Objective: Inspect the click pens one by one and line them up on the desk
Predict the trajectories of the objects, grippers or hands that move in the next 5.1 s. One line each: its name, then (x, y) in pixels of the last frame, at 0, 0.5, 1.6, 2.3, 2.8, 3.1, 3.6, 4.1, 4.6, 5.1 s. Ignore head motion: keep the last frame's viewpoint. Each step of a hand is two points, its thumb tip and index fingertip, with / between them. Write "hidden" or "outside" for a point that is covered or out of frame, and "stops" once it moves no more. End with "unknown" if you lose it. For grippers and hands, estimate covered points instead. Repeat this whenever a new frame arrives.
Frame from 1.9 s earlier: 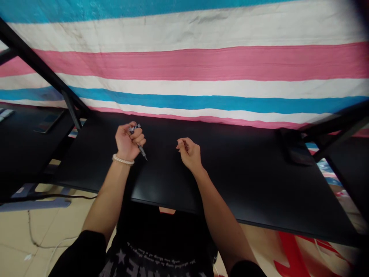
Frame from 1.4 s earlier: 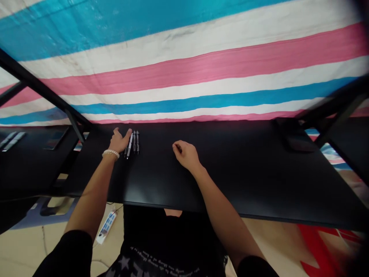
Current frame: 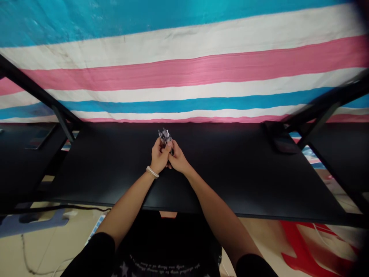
grey click pen: hidden (170, 144) (182, 148) (176, 151) hidden hidden hidden hidden hidden (171, 157)
white click pen: (166, 138) (165, 143) (170, 158) (170, 157) (165, 161) stops
left hand: (172, 142)/(170, 143) (168, 139)/(166, 143) (171, 143)/(170, 134) (173, 143)/(172, 140) (174, 144)/(174, 139) (173, 144)/(174, 142) (172, 144)/(173, 143) (172, 144)/(173, 144) (172, 144)/(173, 145) (170, 140)/(171, 141)
right hand: (161, 151)/(164, 142) (164, 145)/(165, 146) (176, 148)/(177, 150) (168, 173)/(172, 157) (165, 170)/(168, 161) (162, 174)/(167, 161) (160, 173)/(167, 161) (160, 173)/(167, 162) (159, 173)/(167, 162) (164, 170)/(170, 164)

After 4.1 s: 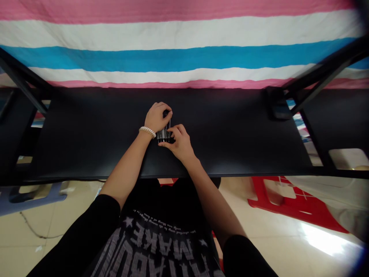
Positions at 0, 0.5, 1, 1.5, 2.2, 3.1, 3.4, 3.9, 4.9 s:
grey click pen: hidden hidden (170, 126) (178, 125) (175, 125) (175, 126) (175, 126) (175, 126) (165, 117)
white click pen: (164, 133) (164, 133) (163, 130) (163, 125) stops
left hand: (171, 112)/(171, 113) (170, 112)/(171, 113) (168, 108)/(169, 109) (154, 96)/(157, 99) (153, 125)/(149, 123) (156, 126)/(155, 124) (156, 126)/(155, 124) (157, 125)/(156, 125) (162, 100)/(161, 100)
right hand: (158, 144)/(166, 132) (158, 144)/(166, 132) (163, 140)/(169, 134) (174, 135)/(176, 133) (178, 136)/(176, 134) (178, 136)/(176, 133) (178, 136)/(176, 134) (178, 136)/(176, 133) (172, 127)/(170, 127)

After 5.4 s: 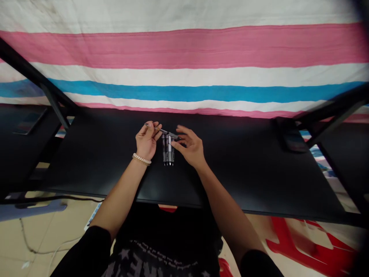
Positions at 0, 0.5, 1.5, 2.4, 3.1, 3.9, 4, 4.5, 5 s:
grey click pen: (165, 132) (166, 132) (166, 134) (154, 139) (131, 135) (132, 130) stops
grey click pen: (173, 152) (173, 152) (173, 152) (173, 152) (173, 152) (175, 139) (173, 141) (171, 137) (167, 135)
left hand: (153, 122)/(154, 123) (153, 122)/(156, 123) (154, 122)/(155, 123) (144, 120)/(149, 122) (131, 124)/(124, 120) (163, 127)/(161, 123) (171, 130)/(170, 127) (161, 124)/(160, 125) (158, 124)/(157, 123)
right hand: (174, 139)/(174, 133) (172, 140)/(173, 136) (174, 139)/(174, 137) (175, 140)/(173, 142) (173, 150)/(172, 150) (174, 148)/(175, 147) (172, 148)/(174, 148) (174, 142)/(173, 141) (173, 142)/(173, 139)

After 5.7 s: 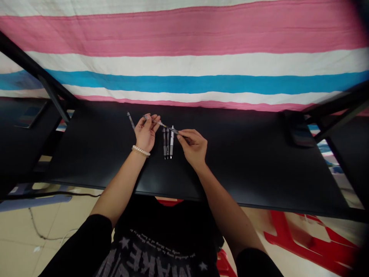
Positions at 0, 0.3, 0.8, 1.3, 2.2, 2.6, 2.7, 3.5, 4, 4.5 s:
grey click pen: (165, 126) (169, 129) (168, 128) (167, 129) (122, 125) (131, 125) (130, 119) (130, 124) stops
white click pen: (172, 142) (172, 142) (172, 142) (172, 142) (172, 139) (181, 142) (181, 141) (167, 134) (166, 130) (165, 129)
left hand: (152, 114)/(151, 116) (161, 118)/(160, 119) (159, 117)/(158, 118) (157, 115)/(157, 118) (100, 105)/(111, 110) (128, 113)/(124, 114) (134, 118)/(128, 116) (162, 121)/(163, 119) (157, 119)/(158, 121) (157, 119)/(157, 120)
right hand: (178, 135)/(176, 134) (178, 135)/(177, 135) (176, 134)/(174, 135) (174, 137)/(172, 137) (171, 143)/(172, 144) (172, 148)/(174, 150) (175, 148)/(175, 149) (171, 143)/(170, 139) (173, 137)/(171, 134) (173, 137)/(172, 133)

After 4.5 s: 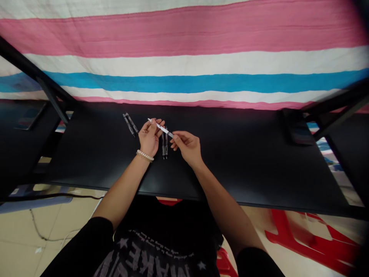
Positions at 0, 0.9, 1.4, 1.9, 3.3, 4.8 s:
white click pen: (163, 129) (161, 128) (163, 130) (164, 129) (134, 137) (129, 125)
black click pen: (167, 145) (167, 145) (167, 145) (167, 145) (167, 145) (175, 135)
left hand: (156, 119)/(155, 120) (153, 118)/(152, 119) (155, 119)/(155, 120) (154, 119)/(154, 120) (119, 115)/(127, 121) (133, 133)/(127, 129)
right hand: (171, 137)/(171, 133) (173, 136)/(172, 135) (173, 138)/(170, 135) (172, 137)/(172, 136) (171, 139)/(171, 144) (172, 144)/(170, 144)

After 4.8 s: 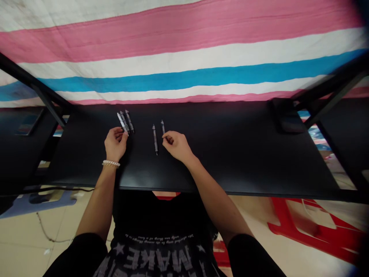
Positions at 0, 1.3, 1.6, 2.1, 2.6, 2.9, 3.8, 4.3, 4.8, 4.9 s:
black click pen: (164, 131) (151, 129) (152, 132) (155, 134) (157, 131) (157, 130) (155, 128) (142, 136) (124, 136) (112, 131)
left hand: (126, 132)/(121, 129) (149, 119)/(151, 116) (152, 120)/(155, 117) (146, 118)/(149, 118) (151, 120)/(152, 121) (150, 120)/(150, 121) (148, 120)/(148, 120) (133, 118)/(139, 123) (105, 117)/(115, 124) (94, 114)/(104, 119)
right hand: (164, 140)/(162, 140) (158, 139)/(159, 136) (157, 142)/(160, 139) (163, 144)/(164, 141) (165, 136)/(164, 134) (165, 133)/(168, 133) (164, 132)/(165, 133) (164, 135)/(167, 132) (158, 145)/(160, 140) (153, 152)/(154, 145)

